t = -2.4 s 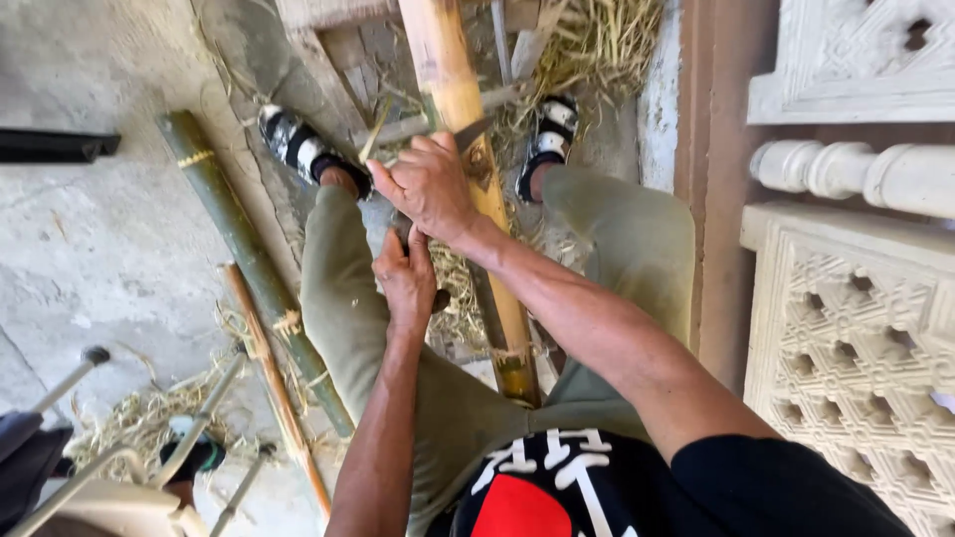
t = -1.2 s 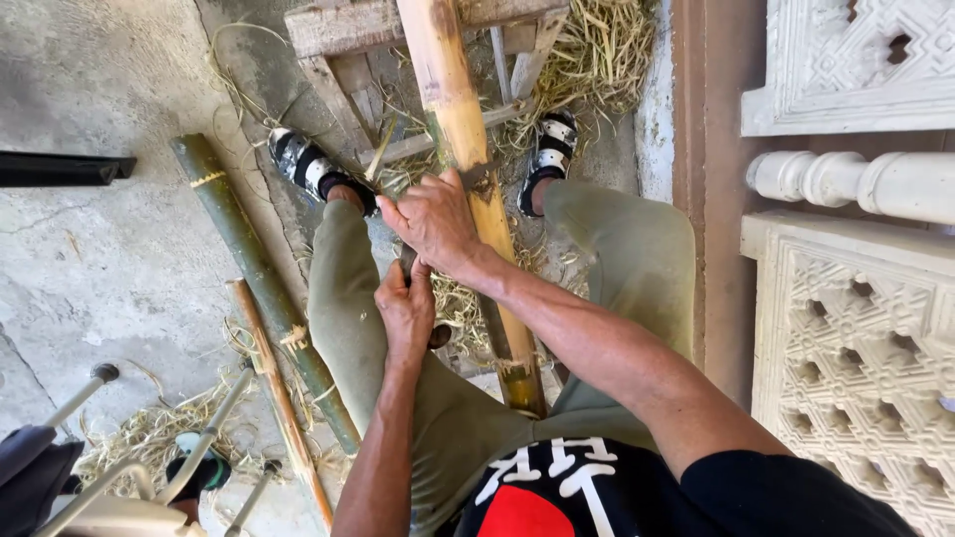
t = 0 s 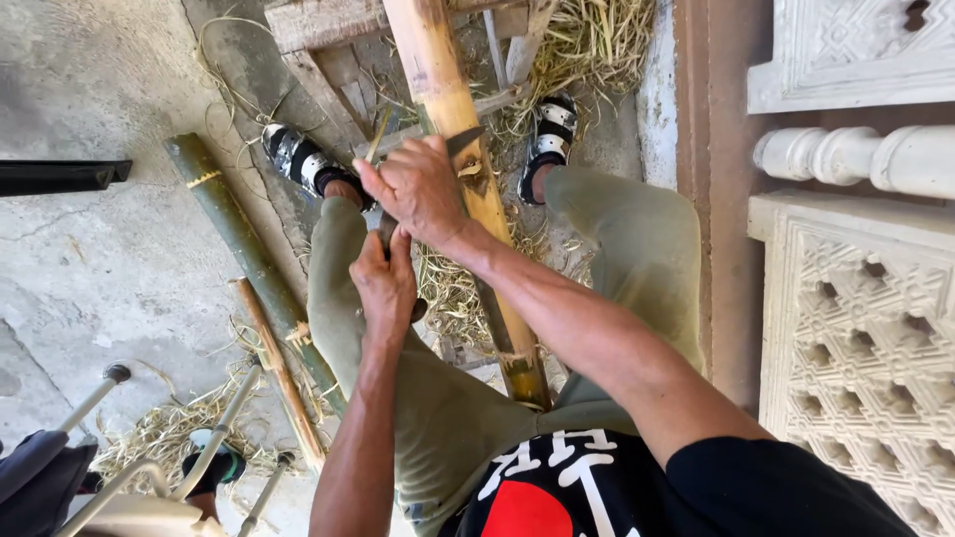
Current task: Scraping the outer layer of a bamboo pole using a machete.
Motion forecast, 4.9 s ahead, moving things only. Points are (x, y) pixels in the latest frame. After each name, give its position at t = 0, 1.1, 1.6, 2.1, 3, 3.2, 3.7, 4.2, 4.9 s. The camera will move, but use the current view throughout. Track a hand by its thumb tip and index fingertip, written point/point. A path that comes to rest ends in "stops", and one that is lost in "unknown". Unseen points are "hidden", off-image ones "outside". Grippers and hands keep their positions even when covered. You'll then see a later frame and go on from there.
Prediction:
curved machete with yellow handle: (389, 198) (387, 181) (382, 233) (409, 158) (427, 189) (421, 177) (277, 196) (266, 198) (463, 222)
left hand: (400, 234)/(394, 256) (402, 213)/(395, 234) (403, 252)/(396, 278) (413, 180)/(399, 214) (424, 221)/(419, 238) (414, 203)/(406, 230) (295, 221)/(314, 242) (311, 231)/(301, 226) (429, 225)/(427, 205)
right hand: (356, 180)/(389, 203) (347, 154)/(380, 178) (358, 206)/(392, 223) (478, 93)/(488, 104) (490, 131)/(495, 144) (489, 123)/(491, 136) (474, 214)/(489, 176) (530, 147)/(521, 153) (534, 147)/(520, 172)

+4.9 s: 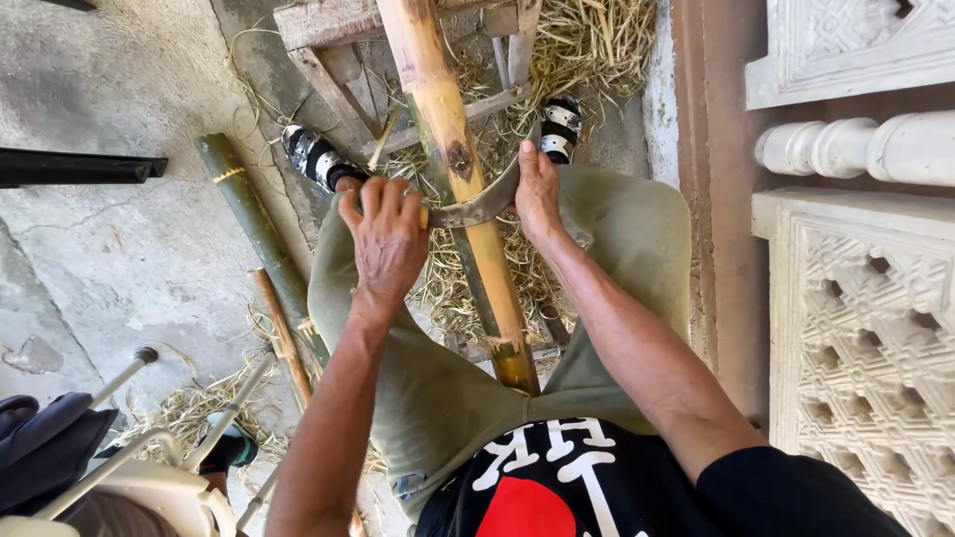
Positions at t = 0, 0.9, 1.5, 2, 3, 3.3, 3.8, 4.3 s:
curved machete with yellow handle: (455, 216) (454, 171) (459, 193) (458, 184) (447, 182) (446, 181) (446, 210) (443, 189)
left hand: (417, 216)/(416, 196) (409, 192)/(409, 182) (414, 188)/(412, 179) (410, 177)/(412, 167) (400, 185)/(399, 174) (401, 187)/(398, 177) (397, 204)/(395, 198) (393, 193)/(392, 178)
right hand: (530, 144)/(518, 169) (534, 123)/(520, 144) (539, 121)/(525, 152) (539, 116)/(523, 140) (525, 103)/(518, 135) (525, 103)/(518, 138) (527, 125)/(511, 151) (523, 102)/(513, 133)

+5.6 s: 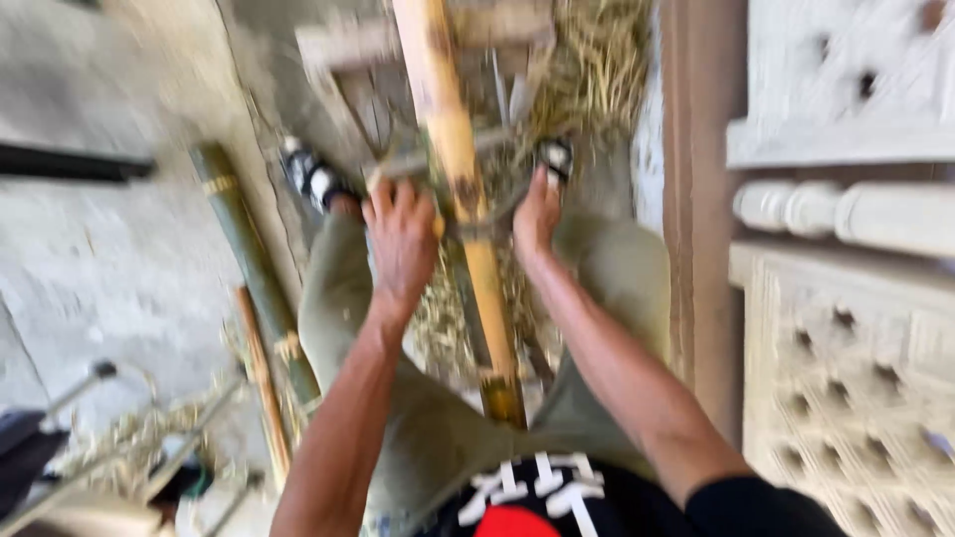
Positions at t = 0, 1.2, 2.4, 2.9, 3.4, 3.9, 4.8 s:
left hand: (426, 216)/(426, 207) (418, 224)/(420, 213) (417, 208)/(419, 204) (407, 212)/(408, 205) (418, 212)/(421, 209) (423, 215)/(426, 209) (415, 231)/(416, 223)
right hand: (543, 177)/(524, 197) (541, 160)/(524, 182) (534, 153)/(521, 180) (545, 150)/(526, 170) (539, 173)/(523, 193) stops

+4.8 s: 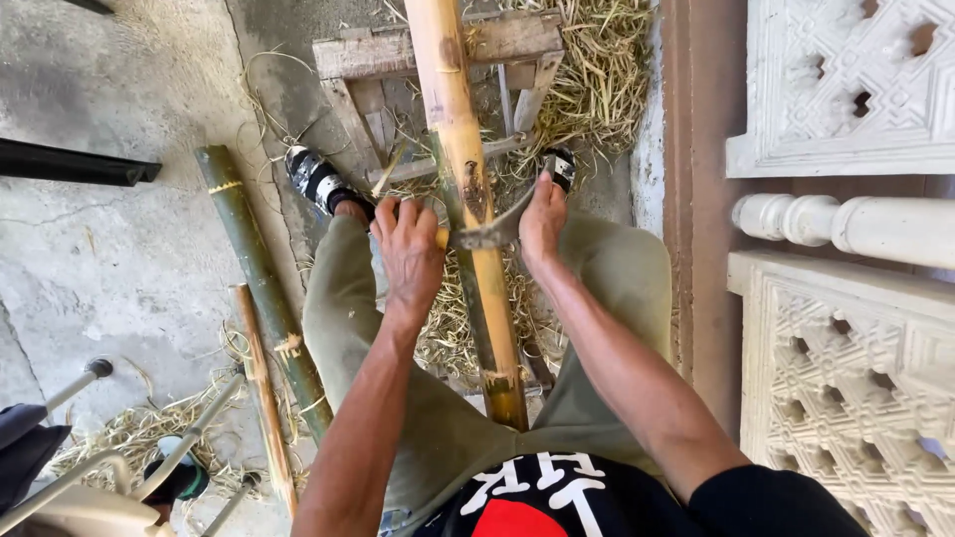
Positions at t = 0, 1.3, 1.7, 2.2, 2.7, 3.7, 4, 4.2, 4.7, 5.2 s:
curved machete with yellow handle: (472, 239) (468, 251) (463, 255) (467, 228) (472, 250) (306, 156) (271, 202) (299, 191) (457, 182) (460, 162)
left hand: (429, 230)/(431, 222) (425, 240)/(427, 232) (423, 246)/(422, 236) (422, 217)/(424, 214) (428, 239)/(430, 232) (376, 211)/(372, 223) (345, 250)/(345, 256) (359, 245)/(363, 256) (449, 227)/(435, 244) (449, 188)/(426, 192)
right hand: (548, 179)/(531, 197) (550, 194)/(531, 208) (546, 186)/(528, 200) (546, 176)/(530, 197) (550, 201)/(534, 220) (454, 257)/(467, 218) (536, 159)/(553, 136) (467, 204)/(484, 155) (530, 143)/(542, 123) (499, 153)/(513, 154)

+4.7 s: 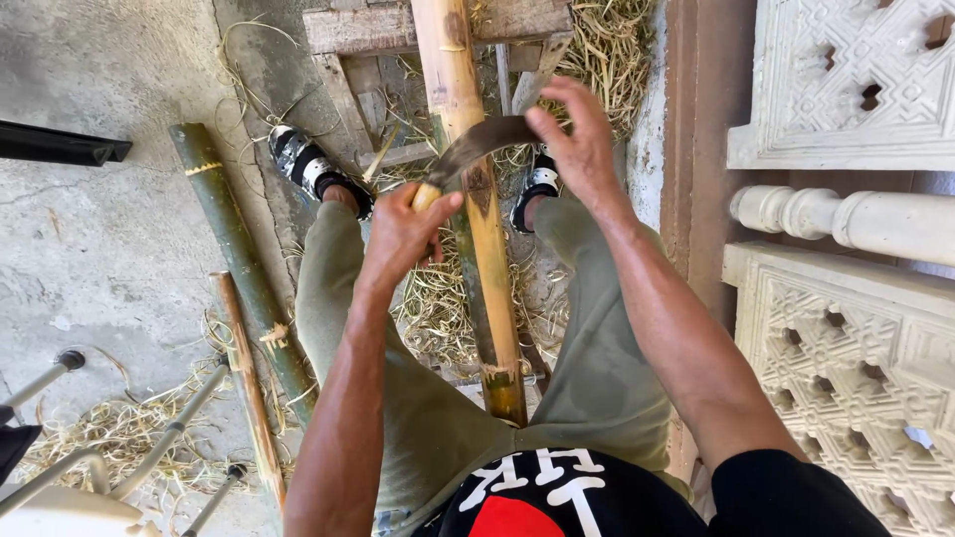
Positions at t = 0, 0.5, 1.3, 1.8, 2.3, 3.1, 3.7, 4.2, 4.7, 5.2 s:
curved machete with yellow handle: (464, 151) (466, 131) (473, 149) (469, 165) (446, 159) (437, 182) (431, 175) (423, 191) (415, 199) (424, 174)
left hand: (457, 197)/(441, 215) (457, 156)/(431, 162) (460, 171)/(432, 176) (458, 189)/(427, 187) (427, 191)/(404, 194) (420, 211)/(403, 233) (414, 205)/(395, 229) (410, 222)/(393, 242) (401, 234)/(386, 261) (407, 209)/(392, 239)
right hand: (540, 112)/(551, 91) (505, 123)/(517, 126) (515, 153)/(527, 161) (515, 165)/(530, 174) (515, 154)/(521, 162) (504, 159)/(514, 167) (509, 154)/(518, 165) (505, 169)/(517, 178) (494, 174)/(508, 182) (497, 150)/(507, 154)

